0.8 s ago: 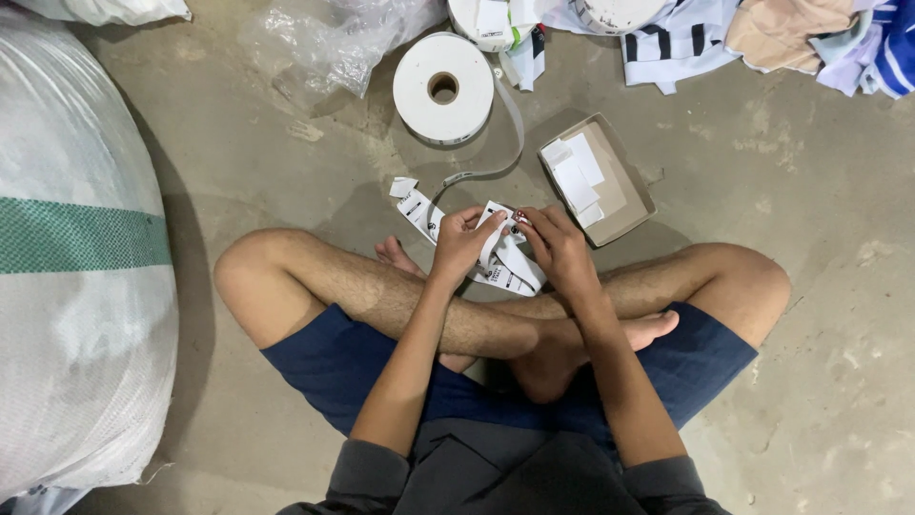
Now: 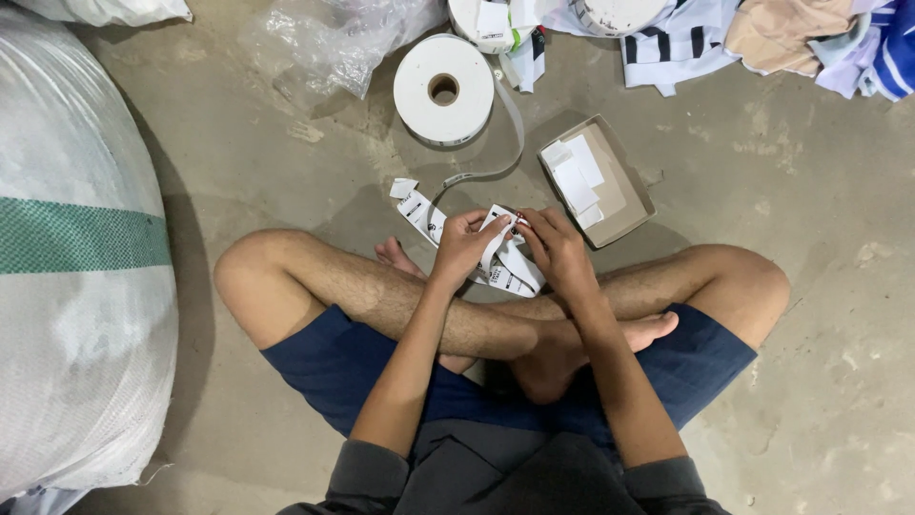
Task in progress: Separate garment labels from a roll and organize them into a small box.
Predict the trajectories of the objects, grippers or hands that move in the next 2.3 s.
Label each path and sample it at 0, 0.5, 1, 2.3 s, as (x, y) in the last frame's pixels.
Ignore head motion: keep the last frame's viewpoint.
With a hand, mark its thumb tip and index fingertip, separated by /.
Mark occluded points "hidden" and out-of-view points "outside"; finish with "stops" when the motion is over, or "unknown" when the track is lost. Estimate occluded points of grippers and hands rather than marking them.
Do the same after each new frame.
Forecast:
folded bunch of white garment labels: (495, 229) (496, 229) (486, 232) (468, 226)
white label strip trailing from roll: (435, 205) (434, 205) (434, 204) (512, 189)
small red thread snips: (520, 219) (520, 217) (529, 223) (544, 233)
left hand: (510, 217)/(507, 217) (506, 225)/(503, 228) (488, 203)/(494, 209) (456, 192)/(470, 193)
right hand: (515, 226)/(515, 210) (516, 224)/(515, 208) (525, 230)/(534, 215) (546, 207)/(547, 205)

